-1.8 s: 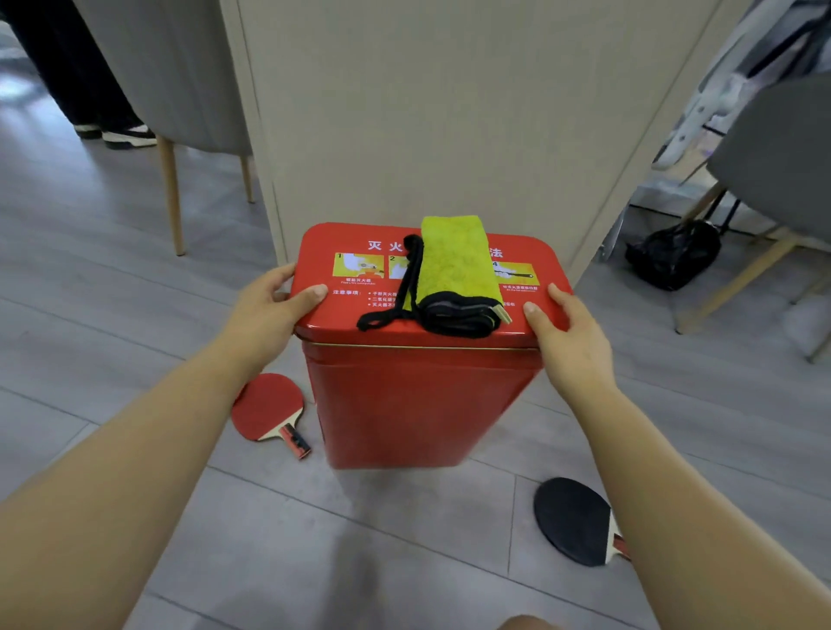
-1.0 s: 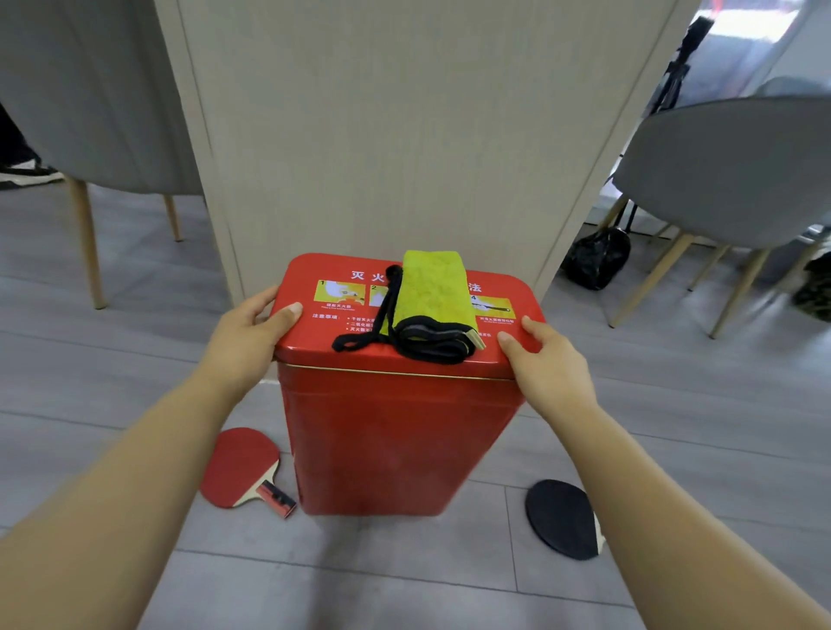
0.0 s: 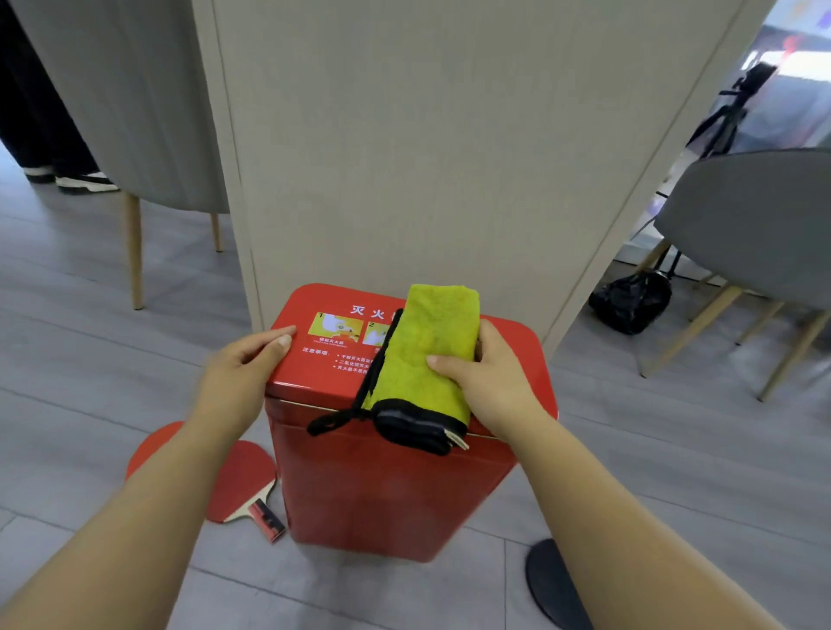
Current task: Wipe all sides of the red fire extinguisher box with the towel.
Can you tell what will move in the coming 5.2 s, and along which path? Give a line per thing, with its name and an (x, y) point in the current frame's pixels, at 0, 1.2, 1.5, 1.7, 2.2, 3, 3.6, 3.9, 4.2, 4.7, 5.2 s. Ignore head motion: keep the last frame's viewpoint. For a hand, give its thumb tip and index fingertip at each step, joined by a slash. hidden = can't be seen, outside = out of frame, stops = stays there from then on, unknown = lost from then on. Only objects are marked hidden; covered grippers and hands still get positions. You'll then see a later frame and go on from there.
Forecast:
yellow-green towel with black trim: (425, 366) (532, 433) (505, 429) (494, 426) (367, 393) (395, 426) (511, 440) (511, 454) (479, 446) (360, 405) (372, 443)
left hand: (286, 335)/(295, 323) (281, 334)/(301, 337) (286, 334)/(302, 336) (281, 334)/(298, 333) (276, 355)/(295, 347) (275, 398)/(277, 349) (274, 403)/(263, 348) (282, 404)/(267, 348) (278, 402)/(261, 352) (276, 401)/(261, 352) (284, 420)/(252, 359)
right hand: (425, 361)/(441, 330) (466, 460)/(516, 427) (445, 450)/(483, 417) (422, 449)/(475, 418) (301, 428)/(325, 396) (361, 453)/(333, 435) (480, 484)/(482, 452) (447, 484)/(496, 466) (405, 471)/(459, 462) (319, 465)/(317, 434) (350, 487)/(322, 464)

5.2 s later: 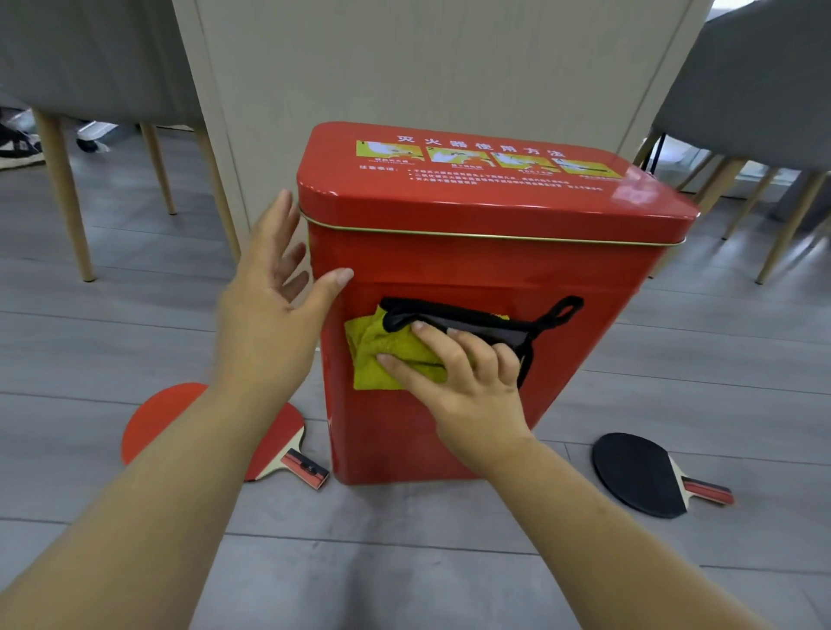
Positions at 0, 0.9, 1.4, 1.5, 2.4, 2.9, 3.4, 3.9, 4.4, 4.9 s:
yellow-green towel with black trim: (422, 344) (562, 355) (425, 343) (387, 342) (479, 390) (545, 386) (471, 402) (373, 423) (444, 428) (501, 418)
left hand: (345, 270)/(285, 190) (353, 312)/(323, 275) (329, 294)/(326, 282) (323, 288)/(328, 279) (359, 347)/(327, 317) (353, 349)/(322, 325) (352, 350)/(322, 328) (349, 348)/(324, 334) (350, 369)/(320, 347) (348, 371)/(319, 352)
right hand: (436, 360)/(390, 344) (526, 377)/(568, 341) (409, 379)/(422, 330) (384, 382)/(377, 329) (499, 399)/(456, 392) (547, 426)/(547, 382) (454, 429)/(466, 392) (370, 439)/(336, 422) (459, 441)/(417, 430) (518, 449)/(501, 417)

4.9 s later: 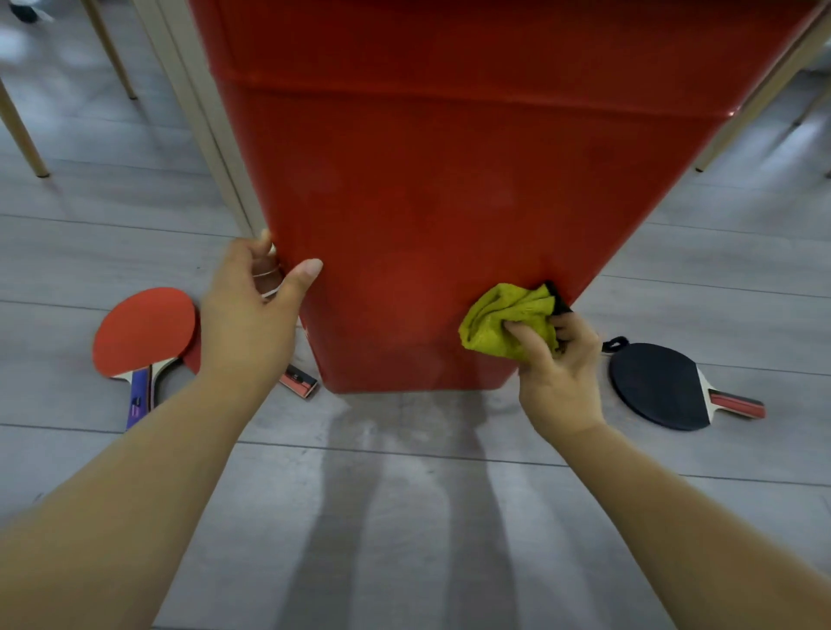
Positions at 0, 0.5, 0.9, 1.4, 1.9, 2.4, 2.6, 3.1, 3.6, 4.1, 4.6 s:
yellow-green towel with black trim: (510, 321) (473, 334) (348, 331) (387, 360) (478, 356) (474, 362) (418, 363) (367, 378) (459, 378) (480, 374) (421, 372)
left hand: (312, 255)/(276, 233) (311, 257)/(279, 242) (308, 259)/(281, 250) (316, 289)/(286, 269) (326, 303)/(293, 288) (325, 304)/(296, 292) (325, 304)/(295, 294) (327, 304)/(295, 293) (325, 306)/(298, 293) stops
right hand: (529, 355)/(510, 318) (437, 355)/(464, 325) (352, 364)/(338, 330) (384, 385)/(359, 371) (498, 389)/(474, 357) (464, 399)/(469, 361) (410, 403)/(410, 364) (368, 407)/(347, 393) (456, 404)/(440, 393) (470, 394)/(455, 385) (427, 401)/(426, 381)

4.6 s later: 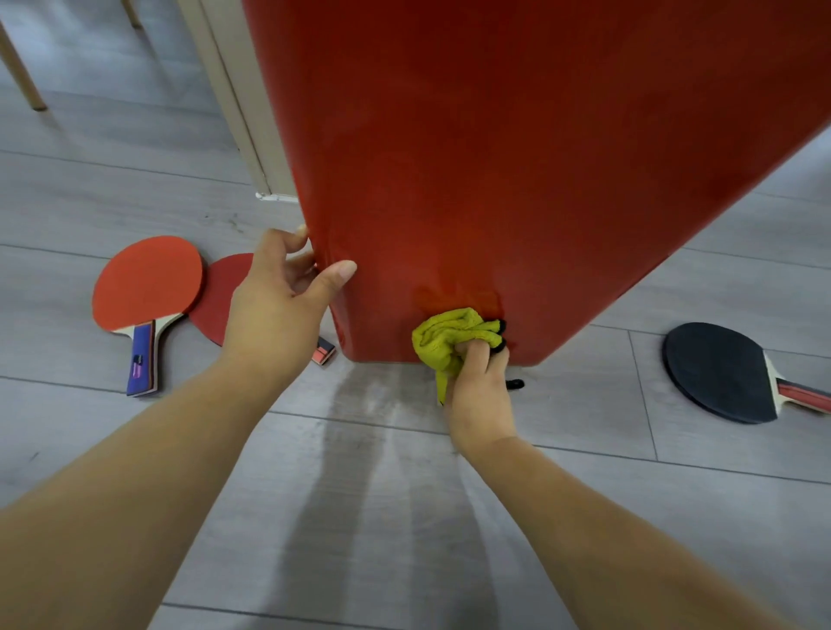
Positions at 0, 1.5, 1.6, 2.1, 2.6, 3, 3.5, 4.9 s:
yellow-green towel with black trim: (454, 342) hidden hidden outside outside stops
red fire extinguisher box: (493, 149) (493, 149) (493, 149) (493, 149) (493, 149) (493, 149) (491, 157) (560, 96)

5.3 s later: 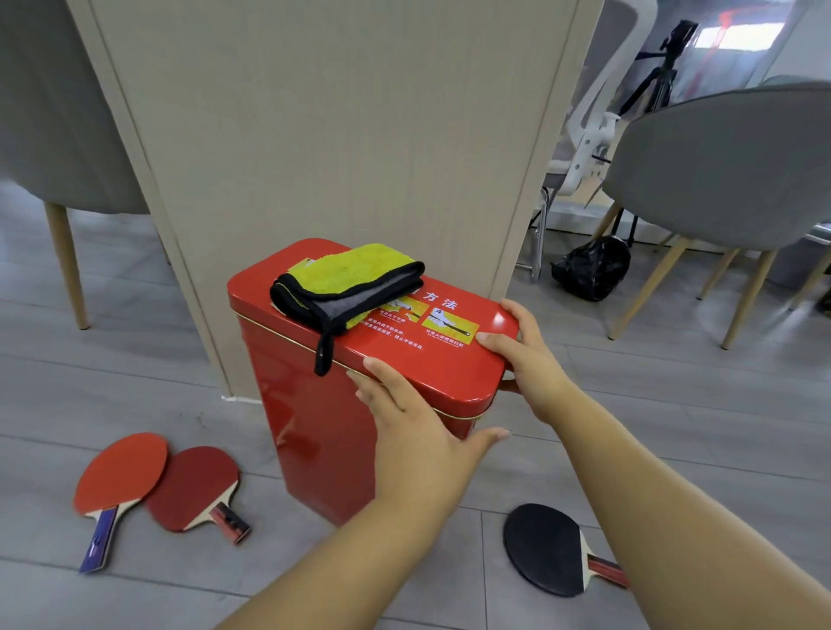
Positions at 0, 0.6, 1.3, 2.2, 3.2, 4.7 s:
yellow-green towel with black trim: (347, 287) (347, 287) (347, 287) (347, 287) (330, 302) (373, 491)
red fire extinguisher box: (364, 383) (335, 405) (297, 419) (324, 420) (331, 423) (331, 423)
left hand: (510, 416)/(357, 356) (352, 484)/(260, 354) (245, 503)/(207, 362) (179, 468)/(221, 361) (223, 408)/(247, 392) (192, 402)/(223, 394)
right hand: (477, 333)/(495, 301) (403, 379)/(437, 346) (357, 382)/(369, 351) (365, 385)/(379, 366) (360, 313)/(383, 299) (330, 504)/(401, 445)

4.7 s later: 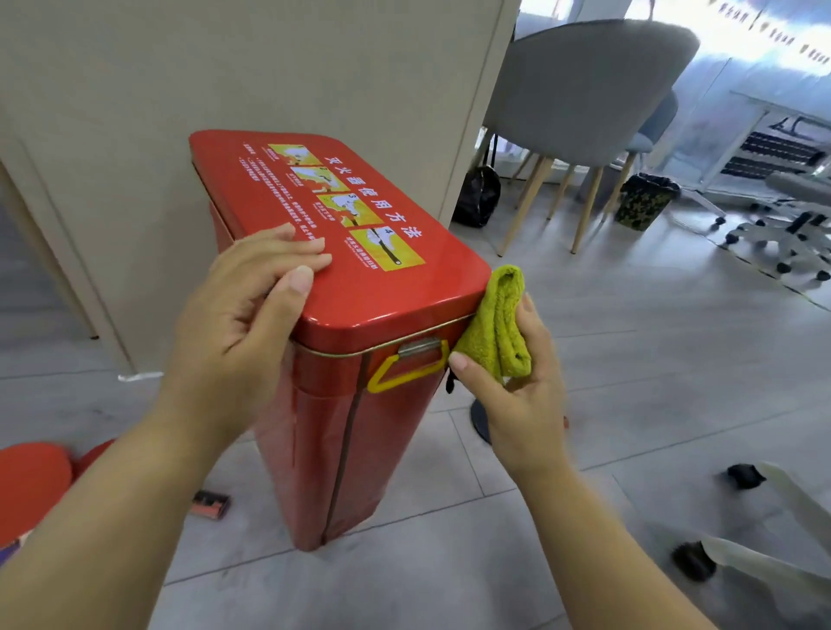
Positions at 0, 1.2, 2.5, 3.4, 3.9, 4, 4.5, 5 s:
yellow-green towel with black trim: (495, 330) (409, 391) (519, 406) (376, 435) (430, 418) (421, 434) (388, 457) (411, 460)
left hand: (296, 266)/(330, 253) (304, 276)/(344, 270) (415, 372)/(372, 287) (384, 343)/(373, 287) (360, 376)/(291, 310) (358, 376)/(296, 322) (347, 402)/(248, 314) (340, 424)/(293, 370)
right hand: (445, 360)/(488, 296) (375, 403)/(340, 371) (501, 412)/(509, 358) (329, 451)/(299, 436) (414, 443)/(409, 397) (409, 445)/(387, 403) (377, 472)/(340, 463) (396, 484)/(404, 439)

